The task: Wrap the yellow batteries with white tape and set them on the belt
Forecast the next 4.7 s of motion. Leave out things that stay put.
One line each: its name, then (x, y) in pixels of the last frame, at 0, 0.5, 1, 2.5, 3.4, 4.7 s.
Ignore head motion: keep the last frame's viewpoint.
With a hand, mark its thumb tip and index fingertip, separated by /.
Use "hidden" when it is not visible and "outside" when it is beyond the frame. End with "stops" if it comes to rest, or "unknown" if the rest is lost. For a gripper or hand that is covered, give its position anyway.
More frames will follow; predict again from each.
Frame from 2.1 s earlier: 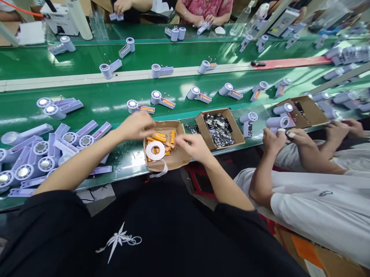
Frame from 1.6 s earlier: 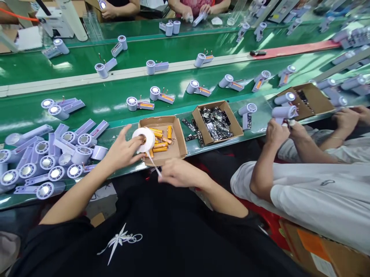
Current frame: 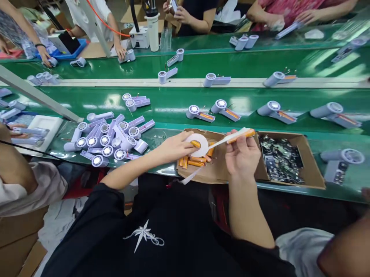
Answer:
white tape roll: (197, 145) (197, 145) (193, 152) (193, 152) (179, 144) (192, 159)
yellow battery: (241, 136) (243, 140) (262, 140) (201, 111) stops
yellow battery: hidden hidden hidden hidden (201, 142) (260, 133)
lavender fan housing: hidden hidden hidden (180, 109) (201, 104) (201, 104)
lavender fan housing: hidden hidden hidden (158, 98) (158, 98) (167, 97)
left hand: (189, 155)/(196, 154) (197, 157)/(197, 153) (173, 126)/(172, 124) (185, 110)/(187, 108) (173, 154)/(183, 151) (176, 106)/(173, 105)
right hand: (235, 139)/(237, 136) (230, 140)/(239, 141) (259, 141)/(275, 137) (186, 127)/(188, 126) (195, 141)/(194, 139) (249, 138)/(266, 132)

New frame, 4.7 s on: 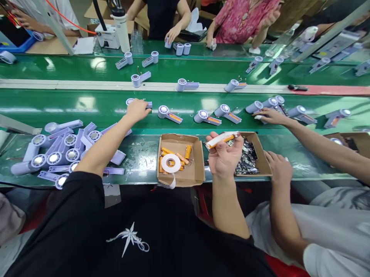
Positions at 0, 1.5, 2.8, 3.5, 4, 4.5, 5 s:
white tape roll: (171, 163) (171, 163) (160, 169) (164, 172) (163, 169) (184, 197) (172, 163)
yellow battery: (221, 141) hidden (178, 110) stops
yellow battery: hidden hidden (189, 149) (184, 161) (178, 167) (218, 149) (214, 165)
lavender fan housing: (139, 104) (148, 113) (172, 113) stops
left hand: (150, 111)/(148, 109) (152, 109)/(151, 108) (150, 174)/(162, 173) (149, 175)/(166, 177) (151, 173)/(167, 175) (175, 192)/(182, 191) (129, 142)/(126, 135)

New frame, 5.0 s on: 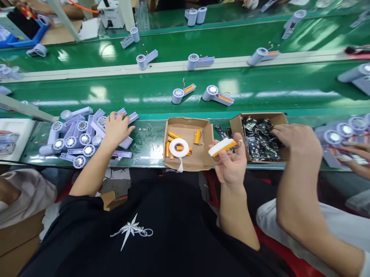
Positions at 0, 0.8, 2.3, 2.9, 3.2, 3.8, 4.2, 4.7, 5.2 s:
white tape roll: (179, 147) (179, 147) (179, 147) (171, 138) (163, 140) (163, 149) (174, 160) (179, 155) (180, 133)
yellow battery: (224, 148) (193, 106) (190, 92) stops
yellow battery: hidden hidden hidden hidden (182, 146) (197, 147) (199, 168) (196, 152) (216, 139)
lavender fan housing: (124, 121) (149, 103) (181, 95) stops
left hand: (135, 127)/(132, 120) (155, 108)/(157, 110) (175, 121)/(176, 117) (163, 150)/(169, 141) (154, 149)/(164, 145) (157, 157)/(166, 156) (163, 164)/(176, 167) (173, 164)/(181, 163) (154, 157)/(156, 145)
right hand: (217, 149)/(227, 134) (192, 115)/(205, 101) (184, 143)/(188, 144) (177, 174)/(182, 176) (184, 149)/(186, 144) (199, 150)/(204, 139) (187, 164)/(198, 156) (187, 162)/(190, 143) (216, 140)/(228, 127)

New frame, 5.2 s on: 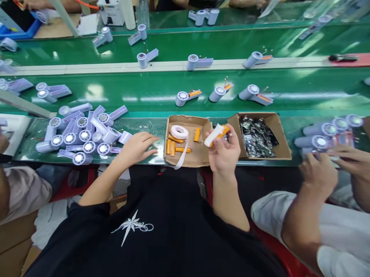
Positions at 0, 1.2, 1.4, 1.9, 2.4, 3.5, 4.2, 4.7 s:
white tape roll: (179, 132) (179, 132) (179, 132) (179, 132) (176, 125) (165, 149) (170, 154) (154, 148)
yellow battery: (217, 135) (172, 97) (172, 104) (180, 107) stops
yellow battery: hidden hidden hidden hidden hidden (195, 140) (179, 141) (227, 129)
lavender fan housing: hidden (164, 104) (165, 104) (168, 105) (202, 96) stops
left hand: (156, 154)/(158, 142) (164, 101)/(165, 102) (166, 101)/(168, 102) (173, 105)/(177, 103) (174, 134)/(178, 128) (156, 154)/(166, 155) (161, 155)/(169, 157) (149, 159)/(156, 153)
right hand: (217, 137)/(228, 125) (170, 104)/(170, 95) (171, 109)/(170, 102) (180, 110)/(177, 110) (184, 155)/(186, 150) (194, 141)/(188, 133) (180, 155)/(176, 137) (222, 130)/(236, 114)

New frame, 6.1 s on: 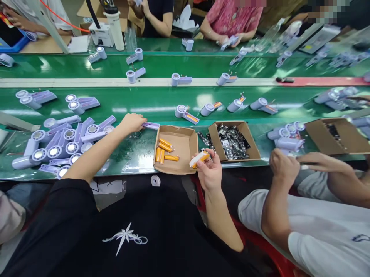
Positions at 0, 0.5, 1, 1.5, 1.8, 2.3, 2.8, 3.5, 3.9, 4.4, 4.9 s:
white tape roll: (156, 181) (156, 181) (156, 181) (156, 181) (156, 181) (155, 182) (151, 185) (127, 169) (144, 169) (149, 168) (156, 168)
yellow battery: (201, 159) (176, 115) (163, 105) (159, 114) hidden hidden hidden hidden hidden hidden hidden
lavender fan housing: (143, 125) (149, 108) (150, 109) (150, 110) (154, 110) hidden hidden hidden hidden hidden hidden
left hand: (143, 128)/(143, 124) (145, 112)/(150, 113) (154, 110)/(154, 110) (158, 106)/(159, 106) (159, 103)/(160, 103) (153, 185)/(155, 176) (149, 185)/(148, 180) (116, 169)/(121, 163) (137, 165)/(141, 162) (148, 161)/(150, 166) (154, 161)/(158, 161)
right hand: (195, 160)/(204, 150) (171, 121)/(176, 109) (161, 105)/(161, 101) (157, 116)/(159, 114) (159, 111)/(160, 110) (162, 186)/(162, 185) (155, 197)/(156, 179) (159, 195)/(161, 199) (170, 162)/(171, 157) (168, 161)/(170, 156) (171, 156)/(171, 149)

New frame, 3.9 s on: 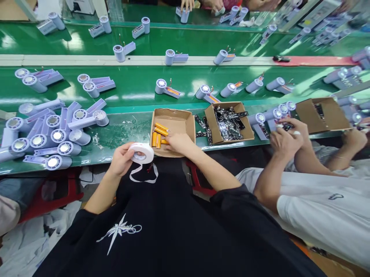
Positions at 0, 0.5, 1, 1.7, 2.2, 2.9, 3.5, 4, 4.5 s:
white tape roll: (141, 153) (147, 153) (153, 152) (149, 151) (149, 146) (121, 136) stops
yellow battery: (165, 142) (165, 141) (172, 135) (163, 151) (172, 141) (207, 137) (196, 134) (152, 91) (146, 101)
left hand: (133, 149)/(137, 146) (144, 145)/(146, 150) (151, 144)/(155, 145) (152, 150)/(153, 147) (142, 141)/(147, 140) (125, 118)/(124, 119) (132, 102)/(135, 101) (137, 104)/(138, 103) (142, 96)/(143, 96)
right hand: (166, 146)/(168, 142) (164, 146)/(167, 141) (168, 139)/(168, 132) (162, 157)/(157, 141) (168, 145)/(171, 135) (205, 138)/(219, 127) (194, 138)/(204, 129) (150, 95)/(150, 84) (146, 104)/(143, 97)

